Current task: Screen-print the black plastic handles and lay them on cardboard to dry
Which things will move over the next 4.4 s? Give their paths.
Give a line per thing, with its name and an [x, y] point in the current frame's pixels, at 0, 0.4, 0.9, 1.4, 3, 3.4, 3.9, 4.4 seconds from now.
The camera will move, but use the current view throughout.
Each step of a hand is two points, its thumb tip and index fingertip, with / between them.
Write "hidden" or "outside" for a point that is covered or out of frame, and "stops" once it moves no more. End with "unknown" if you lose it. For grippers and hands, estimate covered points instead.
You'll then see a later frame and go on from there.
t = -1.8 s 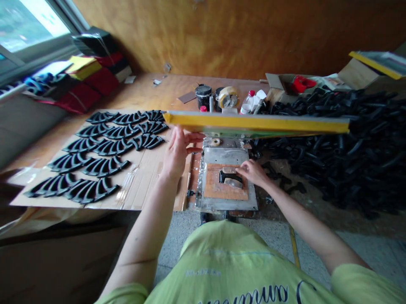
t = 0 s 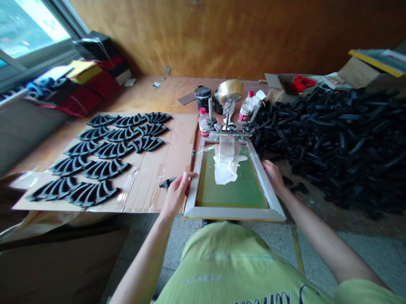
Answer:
screen printing frame: [230, 177] [227, 178] [227, 177] [232, 176] [254, 121] [252, 124] [227, 177] [227, 177]
small ink squeegee: [227, 150] [225, 162] [229, 178] [228, 148] hidden hidden [226, 158] [228, 178]
left hand: [189, 174]/[196, 173] [201, 187]/[197, 179] [201, 187]/[199, 181] [188, 173]/[197, 173] [168, 189]/[164, 198] [175, 126]/[197, 128] [202, 185]/[197, 177] [201, 186]/[201, 183]

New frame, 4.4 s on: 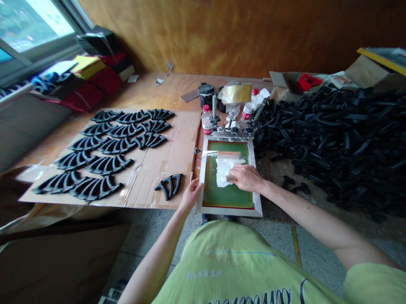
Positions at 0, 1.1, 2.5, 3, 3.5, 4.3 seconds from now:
screen printing frame: [229, 176] [255, 121] [258, 127] [229, 176] [230, 176] [248, 148]
small ink squeegee: [231, 176] hidden hidden [229, 157] [231, 176] [232, 127]
black plastic handle: hidden [230, 175] hidden [156, 193] stops
left hand: [203, 183]/[203, 181] [207, 157]/[214, 159] [178, 124]/[198, 130] [203, 186]/[199, 177] [203, 186]/[201, 180] [180, 138]/[197, 139]
right hand: [232, 180]/[232, 182] [235, 176]/[237, 178] [237, 179]/[229, 175] [232, 160]/[230, 151] [233, 180]/[231, 182] unknown

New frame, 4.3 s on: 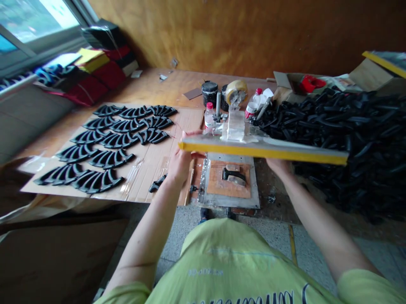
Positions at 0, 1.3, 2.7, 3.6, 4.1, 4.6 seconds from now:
screen printing frame: [251, 145] [257, 124] [257, 124] [238, 165] [231, 174] [231, 174]
small ink squeegee: [236, 125] [236, 125] [236, 125] [236, 125] [230, 162] [230, 180]
black plastic handle: [181, 178] [181, 178] [158, 148] stops
black plastic handle: [173, 180] [173, 180] [153, 150] stops
black plastic handle: [161, 180] [161, 180] [146, 148] [149, 150] stops
black plastic handle: [155, 186] [155, 186] [139, 148] [143, 151] stops
black plastic handle: [233, 175] hidden [132, 150] [136, 151] stops
black plastic handle: hidden [272, 168] [234, 174] hidden hidden hidden

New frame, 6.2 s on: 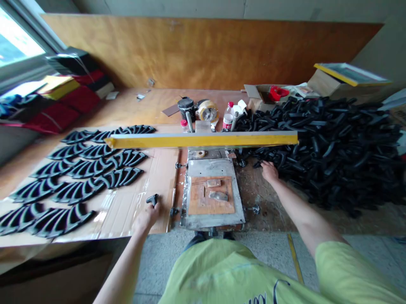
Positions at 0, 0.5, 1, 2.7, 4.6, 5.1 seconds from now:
screen printing frame: [204, 142] [204, 142] [207, 190] [223, 152] [217, 188] [214, 188]
small ink squeegee: [203, 127] [203, 127] [203, 127] [203, 127] [203, 127] [206, 189]
black plastic handle: [260, 165] [216, 190] hidden [143, 209] stops
left hand: [160, 202]/[157, 209] [152, 162]/[161, 165] [167, 189]/[177, 188] [146, 151]/[166, 151] [167, 185]/[176, 183] [184, 198]/[182, 191]
right hand: [265, 168]/[260, 165] [224, 190]/[215, 186] [242, 167]/[236, 165] [229, 175]/[231, 176] unknown

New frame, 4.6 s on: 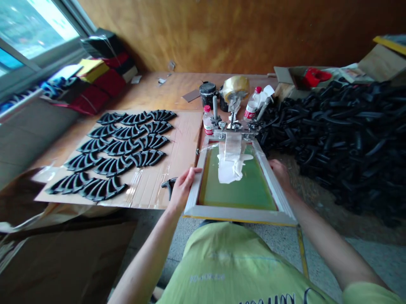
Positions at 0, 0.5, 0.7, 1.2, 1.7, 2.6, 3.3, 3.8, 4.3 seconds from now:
screen printing frame: [236, 177] [231, 177] [232, 177] [232, 177] [258, 131] [242, 125] [255, 122] [231, 177] [231, 177]
small ink squeegee: [233, 144] [230, 176] [232, 188] [229, 161] [234, 115] hidden hidden [232, 158] [233, 184]
black plastic handle: hidden hidden hidden hidden [234, 178] [158, 192] [161, 193] stops
left hand: [194, 168]/[200, 168] [205, 183]/[202, 176] [205, 183]/[203, 176] [205, 182]/[200, 174] [182, 129]/[197, 131] [165, 190]/[166, 197] [176, 123]/[193, 138] [204, 184]/[198, 174] [205, 184]/[201, 177]

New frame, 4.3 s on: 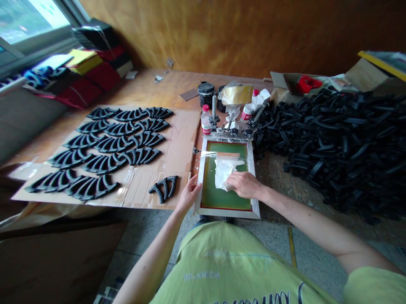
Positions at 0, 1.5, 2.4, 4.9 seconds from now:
screen printing frame: [227, 177] [255, 124] stops
small ink squeegee: [230, 183] [235, 111] hidden hidden
black plastic handle: hidden [203, 189] [152, 200] [152, 200]
left hand: [201, 183]/[198, 176] [204, 186]/[208, 190] [169, 161]/[173, 167] [189, 136]/[200, 138]
right hand: [230, 184]/[229, 186] [226, 189]/[225, 190] [236, 179]/[228, 175] [233, 178]/[238, 177]

